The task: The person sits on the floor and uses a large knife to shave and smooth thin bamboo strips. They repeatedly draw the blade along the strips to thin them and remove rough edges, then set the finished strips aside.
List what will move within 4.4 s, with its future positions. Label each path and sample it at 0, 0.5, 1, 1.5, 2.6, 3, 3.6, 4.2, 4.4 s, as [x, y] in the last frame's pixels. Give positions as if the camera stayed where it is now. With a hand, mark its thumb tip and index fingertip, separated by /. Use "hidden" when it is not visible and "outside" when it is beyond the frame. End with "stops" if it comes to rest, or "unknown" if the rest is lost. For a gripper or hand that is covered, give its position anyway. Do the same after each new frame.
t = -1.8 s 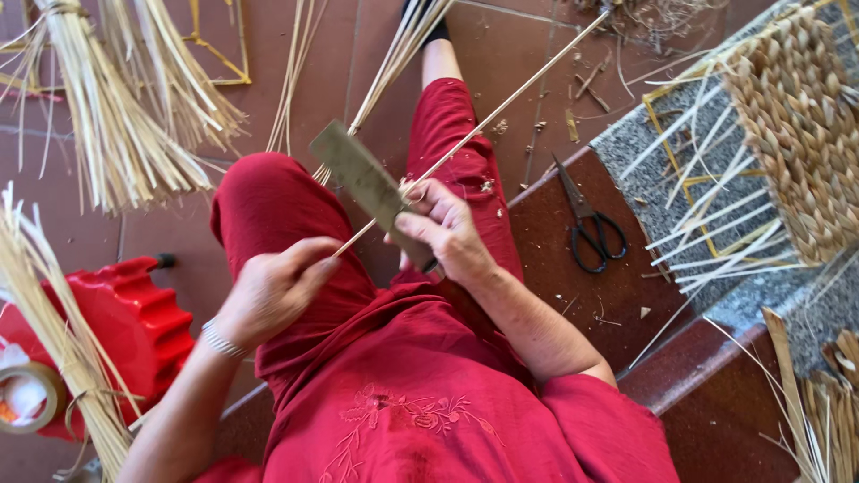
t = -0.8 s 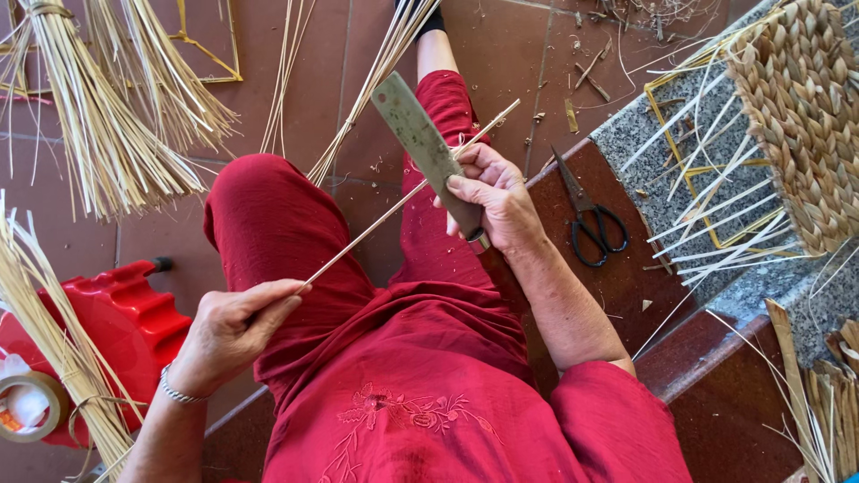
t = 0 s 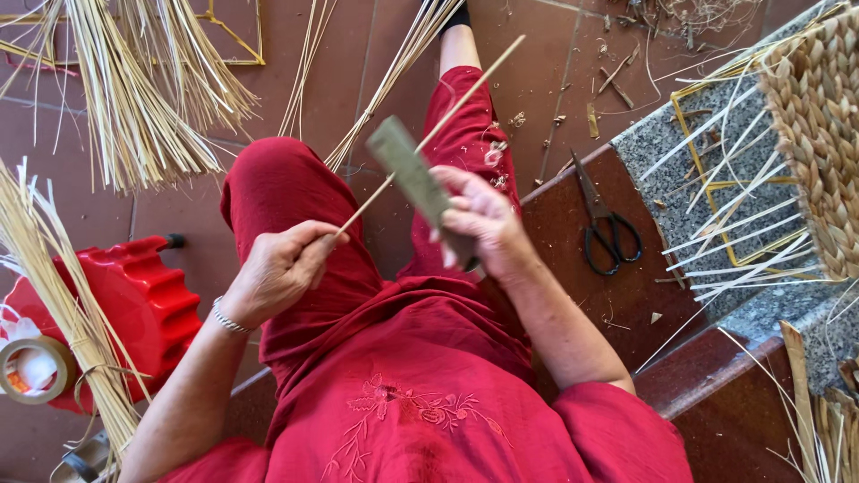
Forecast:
large cleaver knife: [432, 201] [428, 207] [417, 230] [458, 213] [527, 180] [484, 200] [442, 224] [504, 207] [518, 236]
thin bamboo strip: [403, 164] [469, 155] [480, 176] [448, 215] [345, 238] [337, 245] [382, 225] [222, 298] [188, 208]
left hand: [331, 241]/[344, 239] [350, 255]/[357, 247] [363, 270]/[372, 262] [322, 299]/[334, 286] [261, 298]/[271, 278] [266, 301]/[274, 278] [296, 297]/[300, 279] [193, 203]/[199, 207] [79, 184]/[85, 193]
right hand: [452, 213]/[438, 172] [433, 220]/[421, 191] [432, 237]/[423, 217] [470, 222]/[465, 201] [541, 191]/[540, 157] [494, 208]/[519, 138] [458, 237]/[438, 192] [509, 208]/[490, 157] [522, 217]/[497, 162]

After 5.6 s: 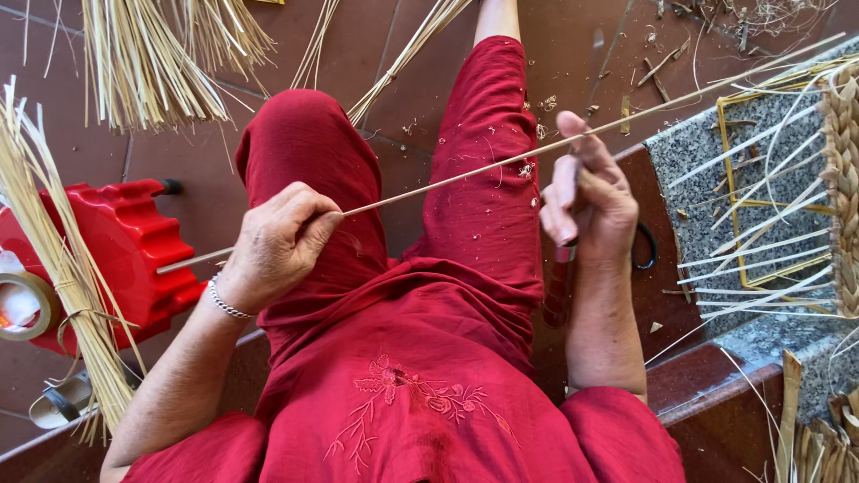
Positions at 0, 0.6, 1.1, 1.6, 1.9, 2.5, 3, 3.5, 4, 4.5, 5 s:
large cleaver knife: [569, 215] [448, 205] [441, 208] [508, 182] [458, 214] [466, 239] [434, 215] [426, 215] [489, 169] [501, 158] [480, 156]
thin bamboo strip: [497, 165] [534, 116] [536, 113] [571, 121] [510, 116] [368, 123] [557, 117] [552, 126] [527, 146] [477, 167] [457, 167]
left hand: [340, 215]/[335, 210] [397, 227]/[399, 224] [402, 232]/[397, 232] [368, 243]/[372, 216] [371, 231]/[381, 228] [361, 185]/[370, 182] [404, 224]/[411, 215] [384, 240]/[392, 231] [319, 269]/[322, 260] [214, 292]/[219, 277] [229, 274]/[234, 233]
right hand: [579, 170]/[562, 113] [452, 208]/[432, 163] [454, 218]/[435, 176] [514, 190]/[504, 141] [473, 224]/[454, 164] [490, 248]/[465, 198] [452, 223]/[441, 190] [442, 221]/[429, 202] [497, 182]/[491, 168] [513, 169]/[505, 155] [489, 168]/[485, 156]

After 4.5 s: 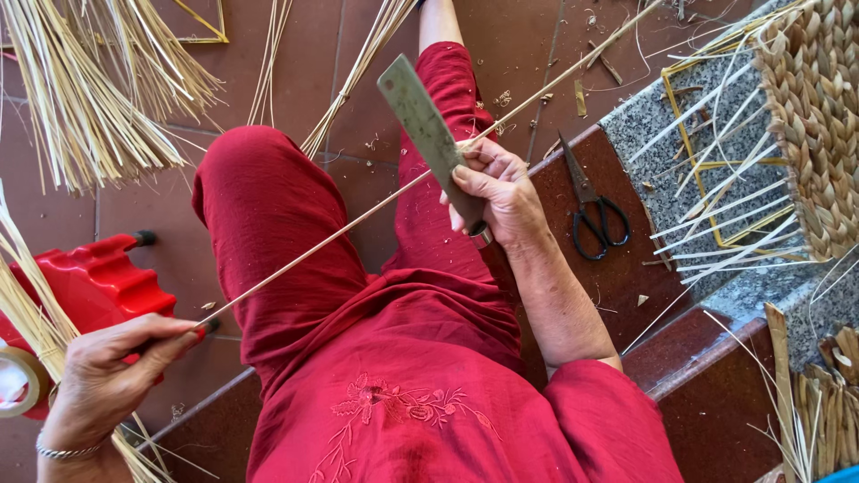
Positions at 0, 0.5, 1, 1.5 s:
large cleaver knife: [446, 161] [425, 163] [362, 223] [418, 185]
thin bamboo strip: [427, 173] [404, 176] [335, 241] [315, 263]
left hand: [190, 338]/[193, 322] [199, 318]/[199, 277] [324, 257]/[328, 240] [292, 291]/[292, 273]
right hand: [459, 170]/[450, 157] [436, 173]/[430, 162] [384, 228]/[369, 215] [436, 189]/[428, 179]

